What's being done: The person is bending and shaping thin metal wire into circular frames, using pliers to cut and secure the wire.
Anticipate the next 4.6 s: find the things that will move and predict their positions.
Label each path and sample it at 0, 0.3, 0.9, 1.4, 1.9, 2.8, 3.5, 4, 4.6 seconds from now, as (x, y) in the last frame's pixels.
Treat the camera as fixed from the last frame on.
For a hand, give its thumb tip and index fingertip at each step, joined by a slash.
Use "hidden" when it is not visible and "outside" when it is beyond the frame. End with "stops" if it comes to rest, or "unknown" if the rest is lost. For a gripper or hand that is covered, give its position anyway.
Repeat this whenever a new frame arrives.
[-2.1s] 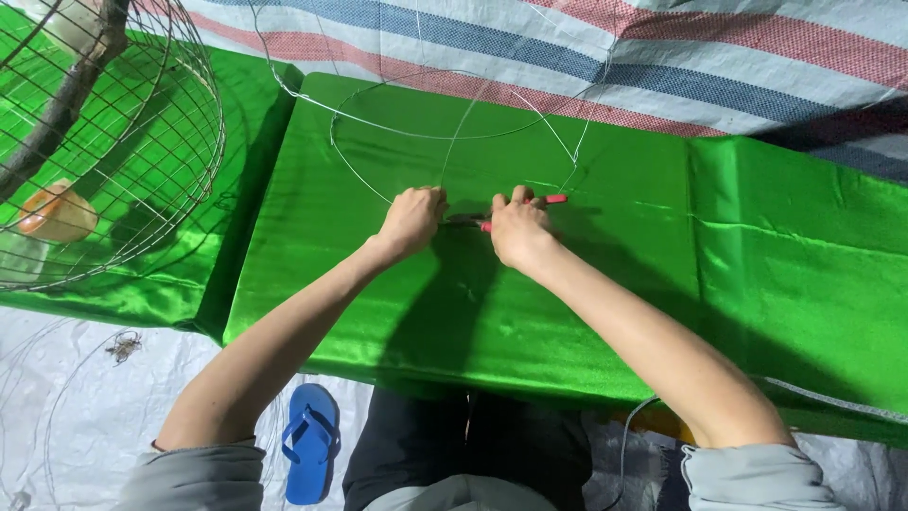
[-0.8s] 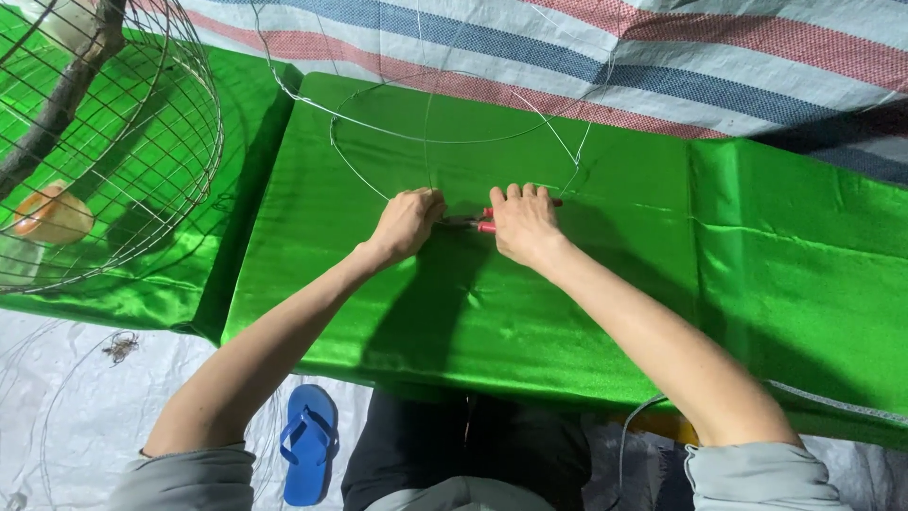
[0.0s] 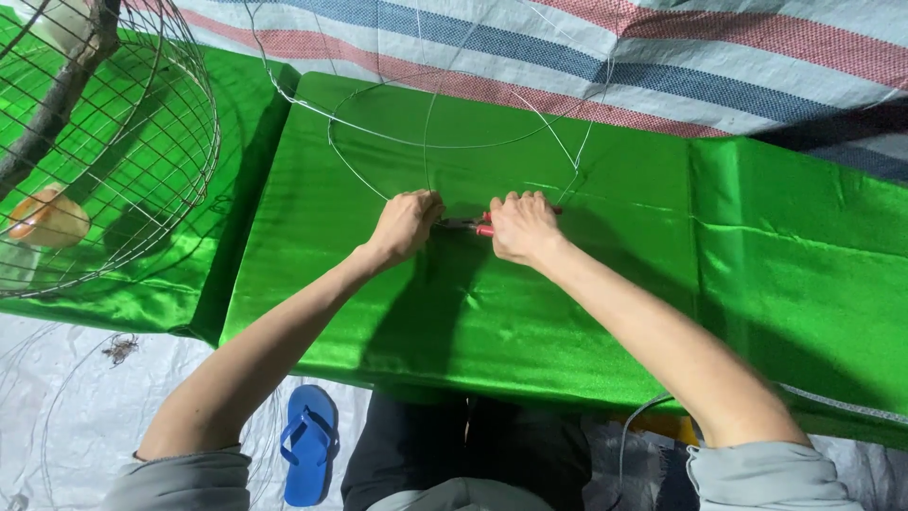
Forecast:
long thin wire strand: (441, 78) (442, 79) (410, 79) (411, 79) (423, 80) (411, 80) (418, 79) (413, 79) (410, 79)
right hand: (507, 228)/(507, 215) (509, 226)/(506, 212) (511, 220)/(503, 202) (510, 223)/(512, 203) stops

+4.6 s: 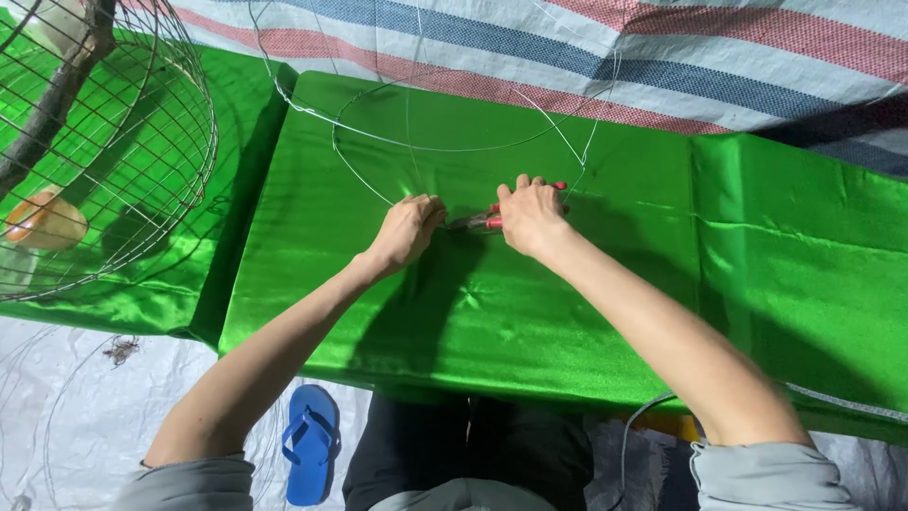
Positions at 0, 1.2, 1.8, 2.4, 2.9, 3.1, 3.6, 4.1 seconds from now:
long thin wire strand: (410, 78) (400, 78) (404, 77) (418, 77) (404, 78) (382, 78) (362, 77) (346, 77)

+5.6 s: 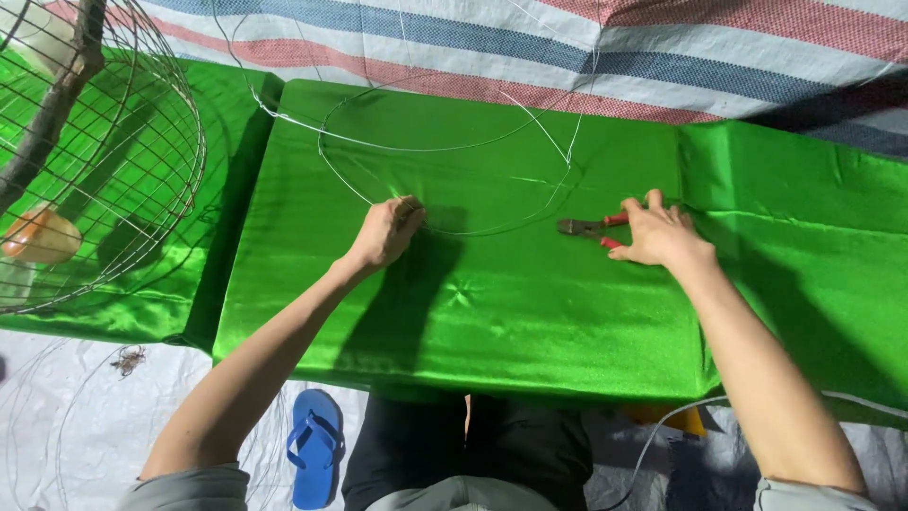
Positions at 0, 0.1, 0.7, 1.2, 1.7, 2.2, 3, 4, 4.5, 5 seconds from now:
red-handled pliers: (613, 233) (595, 242) stops
long thin wire strand: (319, 82) (317, 82) (355, 79) (395, 68) (470, 69) (469, 74) (442, 65) (508, 72) (500, 75) (514, 69)
left hand: (422, 216)/(420, 222) (423, 216)/(421, 223) (423, 207)/(423, 217) (424, 203)/(421, 208) (436, 198)/(430, 199) (433, 200)/(429, 198) (430, 206)/(423, 206) (438, 202)/(429, 210) (435, 227)/(427, 219) (428, 228)/(424, 227)
right hand: (613, 255)/(628, 211) (588, 228)/(595, 192) (437, 232)/(436, 224) (432, 231)/(434, 224) (437, 230)/(435, 218) (436, 228)/(433, 215) (433, 231)/(429, 226) (431, 228)/(430, 224) (438, 228)/(433, 222) (428, 205)/(430, 223)

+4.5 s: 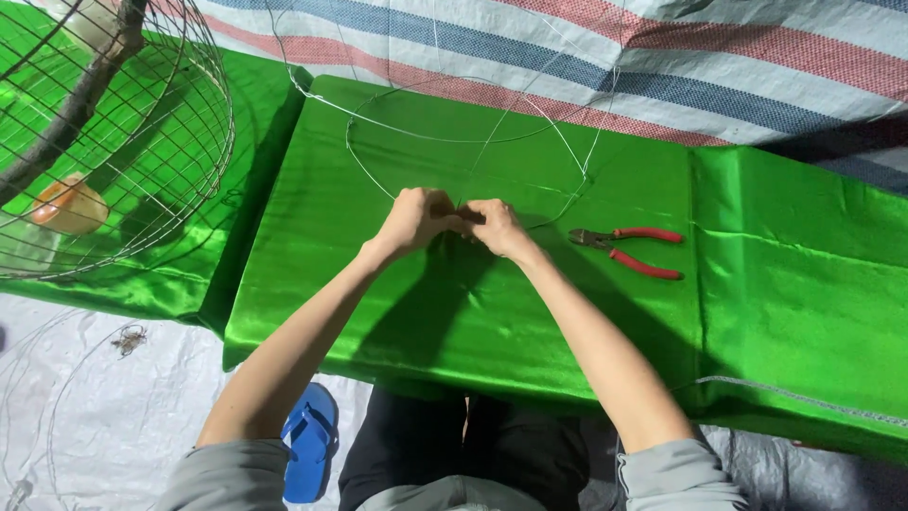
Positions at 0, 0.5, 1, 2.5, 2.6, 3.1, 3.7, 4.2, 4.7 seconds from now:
long thin wire strand: (532, 82) (546, 78) (559, 105) (635, 142) (632, 112) (613, 112) (630, 131) (624, 68) (564, 65)
left hand: (459, 225)/(451, 217) (451, 226)/(448, 225) (452, 225)/(444, 229) (447, 211)/(440, 223) (444, 211)/(438, 216) (444, 221)/(441, 220) (487, 202)/(497, 182) (486, 151)/(470, 195) (487, 144)/(475, 189)
right hand: (459, 227)/(455, 221) (452, 204)/(452, 221) (459, 204)/(452, 222) (460, 208)/(446, 204) (459, 207)/(446, 205) (459, 204)/(449, 205) (462, 221)/(462, 225) (455, 234)/(457, 234) (455, 223)/(459, 228)

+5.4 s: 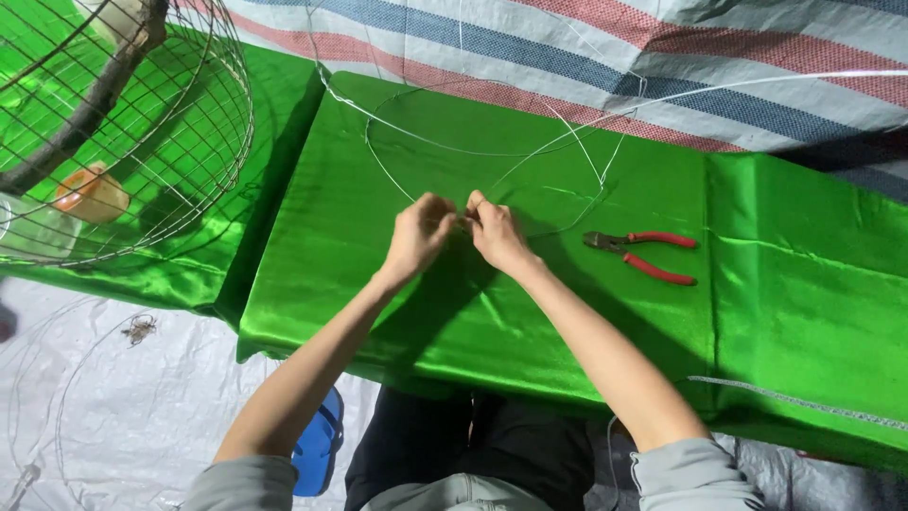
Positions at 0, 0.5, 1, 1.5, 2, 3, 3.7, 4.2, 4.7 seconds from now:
long thin wire strand: (645, 102) (649, 143) (651, 116) (656, 138) (616, 116) (600, 105) (629, 58) (497, 70) (491, 71)
left hand: (454, 219)/(452, 210) (458, 224)/(455, 225) (453, 223)/(453, 220) (451, 210)/(456, 218) (451, 206)/(454, 218) (451, 206)/(443, 213) (455, 220)/(443, 213) (456, 207)/(444, 212) (449, 202)/(446, 186)
right hand: (467, 220)/(466, 219) (469, 208)/(467, 220) (478, 180)/(461, 177) (494, 166)/(471, 167) (493, 157)/(464, 157) (504, 145)/(472, 157) (476, 141)/(453, 157) (449, 146)/(433, 160) (452, 159)/(447, 170)

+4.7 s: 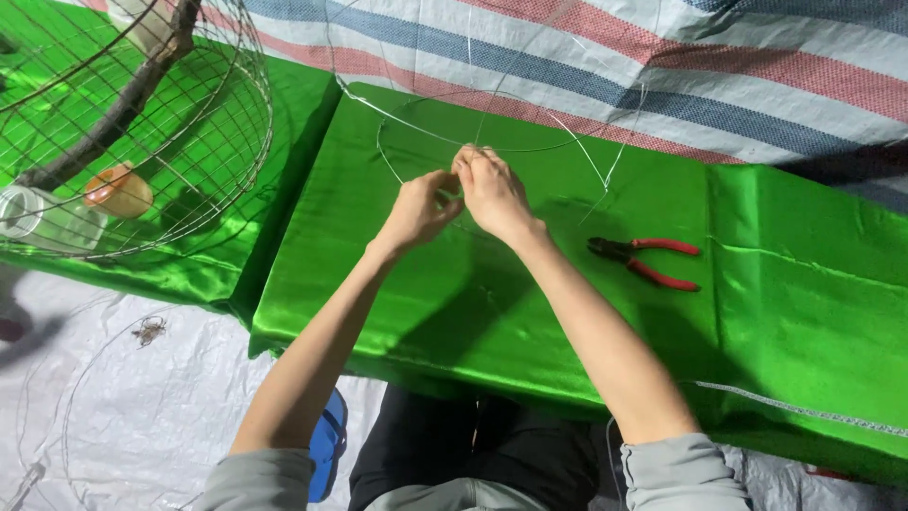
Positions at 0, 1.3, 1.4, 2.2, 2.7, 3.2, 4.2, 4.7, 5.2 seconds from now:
long thin wire strand: (502, 78) (605, 74) (634, 96) (661, 165) (671, 182) (646, 113) (637, 88) (641, 111) (647, 96)
left hand: (460, 205)/(457, 189) (457, 211)/(453, 207) (457, 213)/(459, 213) (468, 215)/(464, 219) (465, 211)/(463, 219) (454, 219)/(460, 216) (467, 219)/(457, 218) stops
right hand: (464, 163)/(459, 173) (469, 220)/(466, 215) (468, 221)/(467, 215) (469, 227)/(464, 221) (471, 227)/(467, 224) (466, 223)/(460, 217) (466, 215)/(447, 205) (476, 218)/(452, 197) (470, 224)/(458, 211)

